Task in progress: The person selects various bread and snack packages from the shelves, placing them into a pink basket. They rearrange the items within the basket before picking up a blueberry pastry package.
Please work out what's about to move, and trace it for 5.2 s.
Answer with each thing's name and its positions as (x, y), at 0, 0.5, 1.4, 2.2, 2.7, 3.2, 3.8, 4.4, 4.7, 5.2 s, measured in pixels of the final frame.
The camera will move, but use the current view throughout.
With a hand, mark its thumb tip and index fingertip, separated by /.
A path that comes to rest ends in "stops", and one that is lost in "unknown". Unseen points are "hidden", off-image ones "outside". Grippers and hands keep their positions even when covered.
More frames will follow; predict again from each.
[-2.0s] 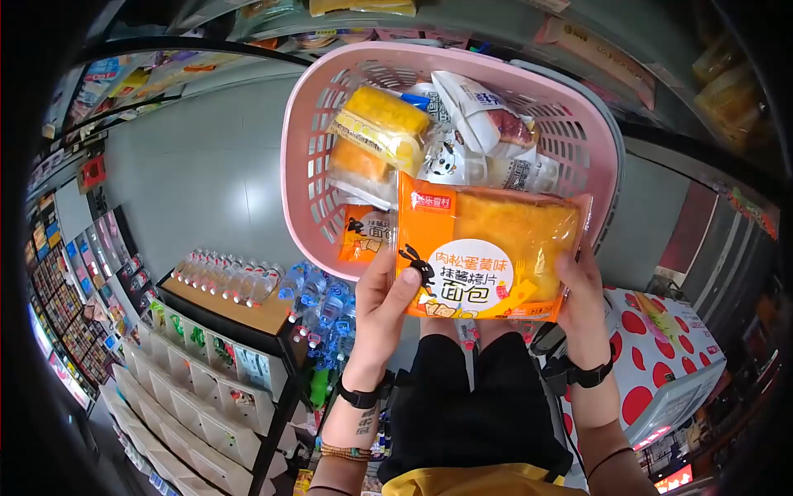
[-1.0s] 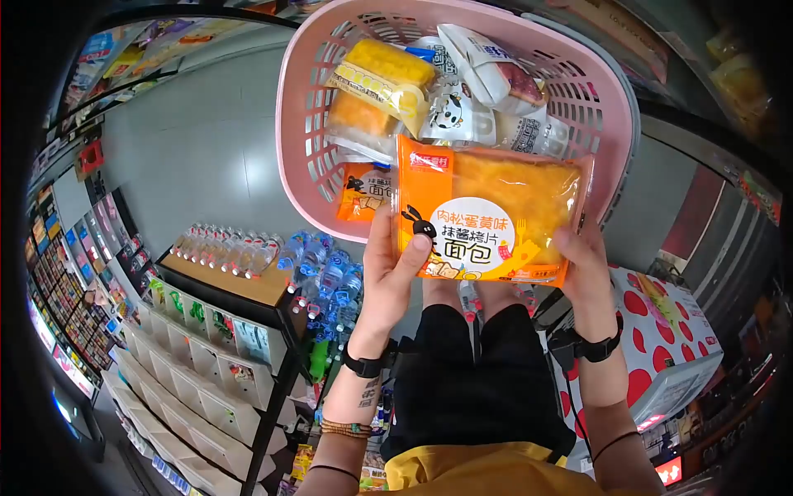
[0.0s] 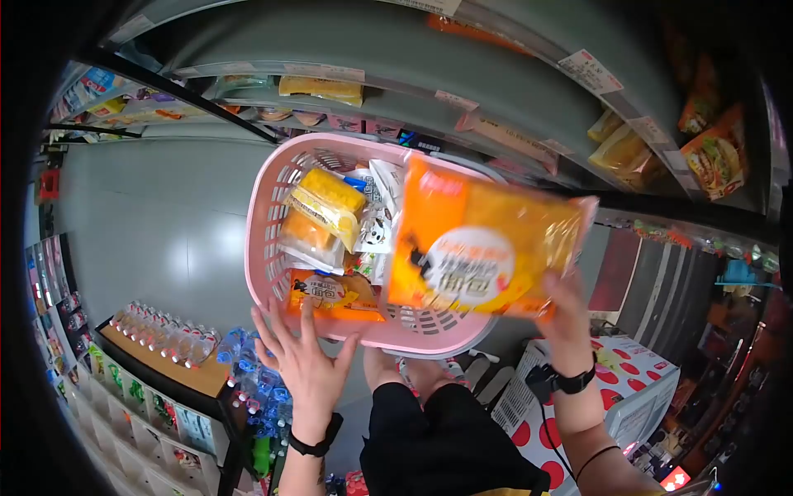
stack of orange bread packs: (486, 242) (483, 99) (494, 36) (484, 23) (458, 26) (458, 26) hidden hidden hidden hidden
single orange bread pack: (335, 295) (335, 295) (275, 336) (266, 347) (270, 343) (395, 252) (487, 50) (472, 86) stops
left hand: (352, 336)/(305, 302) (327, 330)/(309, 311) (312, 381)/(276, 382) (297, 387)/(264, 391) (295, 388)/(250, 388) (353, 364)/(300, 356) (367, 365)/(340, 353) (370, 362)/(352, 352) (388, 360)/(375, 349) (316, 328)/(296, 316)
right hand: (543, 278)/(534, 232) (540, 113)/(527, 100) (582, 33)/(564, 27) (507, 45)/(533, 20) (410, 317)/(411, 265) (450, 258)/(452, 211) (519, 75)/(529, 62) (470, 206)/(426, 179) (558, 459)/outside outside

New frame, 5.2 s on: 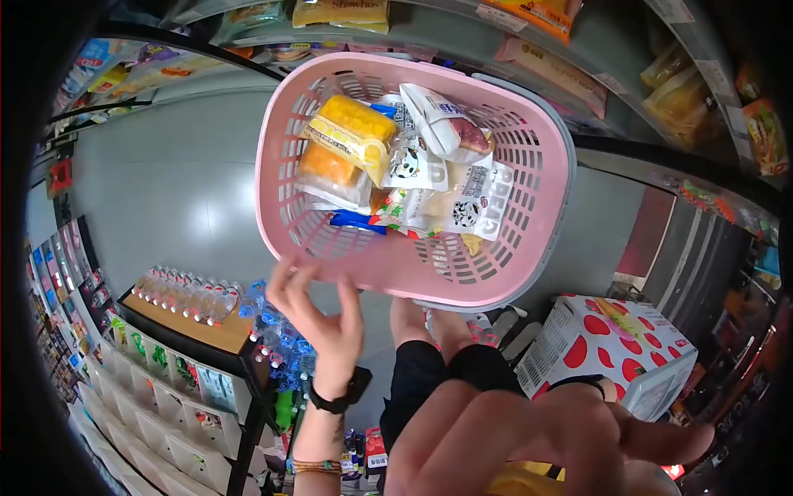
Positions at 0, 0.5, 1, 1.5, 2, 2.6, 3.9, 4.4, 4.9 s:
yellow cake pack: (352, 134) (352, 134) (352, 134) (352, 134) (338, 153) (424, 236) hidden hidden outside
left hand: (337, 277)/(313, 263) (277, 197)/(260, 185) (283, 199)/(247, 175) (313, 171)/(357, 110) (305, 170)/(327, 128) (395, 272)/(417, 232) (312, 222)/(258, 182) (328, 231)/(320, 223) (338, 231)/(322, 205)
right hand: outside (502, 214)/(537, 172) (488, 215)/(520, 176) (490, 216)/(521, 178) (490, 214)/(521, 180) (416, 287)/(442, 212) outside (500, 195)/(512, 163) (504, 223)/(515, 196)

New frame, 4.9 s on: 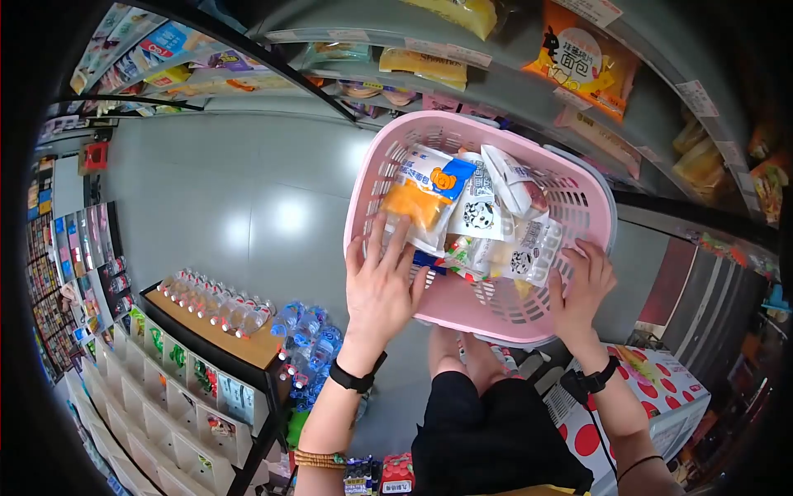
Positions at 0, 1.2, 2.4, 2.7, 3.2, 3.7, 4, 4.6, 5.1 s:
white and blue bread pack: (424, 195) (534, 307) (486, 310) (473, 315) (438, 340) (438, 321) (429, 315) (425, 322) (454, 317)
white and blue bread pack: hidden (429, 211) (423, 293) (417, 295) (413, 290) (427, 272) (420, 262) (402, 274) (437, 273)
left hand: (422, 268)/(410, 244) (454, 299)/(440, 262) (438, 346)/(441, 315) (438, 371)/(439, 342) (414, 360)/(395, 301) (442, 340)/(405, 297) (439, 332)/(401, 296) (402, 312)/(391, 288) (364, 275)/(335, 242)
right hand: (558, 272)/(569, 250) (544, 316)/(553, 271) (515, 301)/(504, 278) (492, 312)/(486, 282) (448, 350)/(456, 295) (444, 335)/(470, 266) (444, 365)/(459, 272) (441, 372)/(457, 277) (459, 344)/(475, 291)

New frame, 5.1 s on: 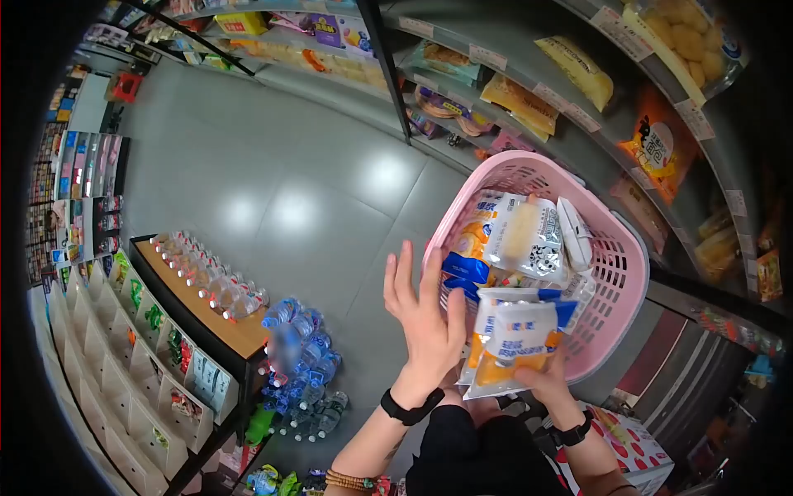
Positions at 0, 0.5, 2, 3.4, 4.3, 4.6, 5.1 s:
white and blue bread pack: (515, 347) (596, 343) (615, 313) stops
white and blue bread pack: (502, 304) (580, 308) (639, 294) stops
blueberry pastry pack: (575, 236) (575, 236) (575, 236) (575, 236) (562, 256) (552, 269) (560, 275)
left hand: (452, 292)/(435, 252) (455, 280)/(440, 243) (463, 239)/(457, 200) (559, 284)/(594, 262) (543, 279)/(562, 280) (533, 287)/(551, 279) (569, 286)/(548, 279)
right hand: (512, 373)/(529, 326) (577, 367)/(613, 345) (600, 325)/(632, 316) (604, 329)/(628, 321) (600, 330)/(623, 321) (602, 330)/(625, 321) (605, 331)/(631, 322)

